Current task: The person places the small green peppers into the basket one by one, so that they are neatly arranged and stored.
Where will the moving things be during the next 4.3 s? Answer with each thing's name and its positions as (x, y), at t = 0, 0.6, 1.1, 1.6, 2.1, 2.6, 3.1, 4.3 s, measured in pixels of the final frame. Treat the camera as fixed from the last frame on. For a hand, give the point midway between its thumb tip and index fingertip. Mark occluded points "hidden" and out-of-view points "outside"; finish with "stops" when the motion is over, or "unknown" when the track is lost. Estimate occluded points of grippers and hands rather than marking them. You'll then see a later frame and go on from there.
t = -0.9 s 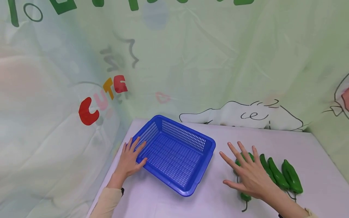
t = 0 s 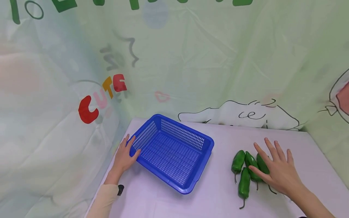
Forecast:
left hand: (146, 143) (136, 144) (137, 145) (138, 145) (138, 147) (141, 153) (145, 156) (147, 157)
right hand: (259, 155) (266, 156) (274, 158) (286, 162) (290, 167) (292, 170) (293, 171) (299, 169)

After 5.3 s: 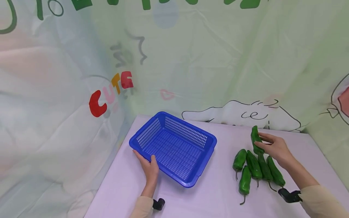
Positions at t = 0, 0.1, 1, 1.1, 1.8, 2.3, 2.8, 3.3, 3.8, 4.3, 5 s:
small green pepper: (256, 140) (252, 138) (233, 135) (230, 134) (210, 130) (187, 129) (171, 133) (160, 141) (153, 146) (152, 150) (152, 151)
right hand: (264, 137) (259, 135) (240, 132) (237, 131) (217, 128) (194, 125) (178, 130) (167, 137) (160, 143) (159, 148) (160, 145)

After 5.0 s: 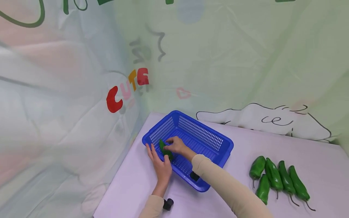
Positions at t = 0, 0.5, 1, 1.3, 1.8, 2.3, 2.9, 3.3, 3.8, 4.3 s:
small green pepper: (299, 184) (299, 184) (299, 184) (299, 184) (299, 184) (299, 184) (299, 184) (299, 184) (305, 192) (304, 191)
right hand: (173, 145) (179, 140) (193, 137) (207, 138) (225, 139) (254, 144) (299, 155) (304, 166) (298, 171) (302, 172)

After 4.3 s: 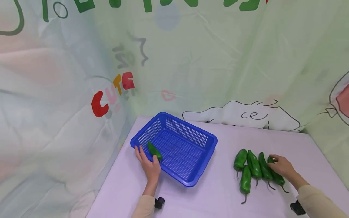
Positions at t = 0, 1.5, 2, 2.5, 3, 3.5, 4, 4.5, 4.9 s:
small green pepper: (276, 173) (263, 152) (230, 140) (203, 133) (179, 133) (165, 140) (161, 148) stops
right hand: (278, 159) (267, 141) (237, 129) (210, 124) (186, 124) (171, 132) (165, 141) (166, 143) (166, 144)

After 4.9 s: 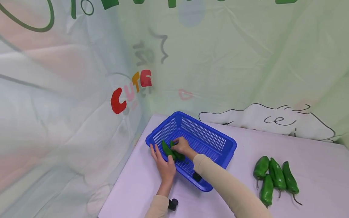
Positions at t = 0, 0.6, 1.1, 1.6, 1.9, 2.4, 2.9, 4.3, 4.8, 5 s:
small green pepper: (290, 179) (290, 179) (290, 179) (290, 179) (290, 179) (290, 179) (290, 179) (298, 179) (294, 168) (287, 162)
right hand: (181, 145) (185, 138) (202, 134) (236, 135) (259, 138) (296, 152) (306, 166) (303, 169) (303, 158) (296, 153)

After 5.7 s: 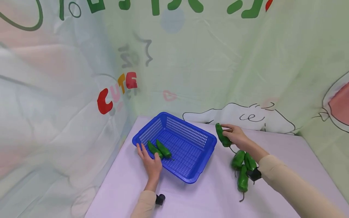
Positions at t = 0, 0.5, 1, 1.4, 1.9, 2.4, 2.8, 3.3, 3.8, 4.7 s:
small green pepper: (222, 136) (199, 133) (178, 137) (169, 145) (170, 147) stops
right hand: (230, 129) (206, 125) (184, 132) (174, 139) (175, 143) (175, 141) (178, 136) (192, 132) (216, 130) (264, 149)

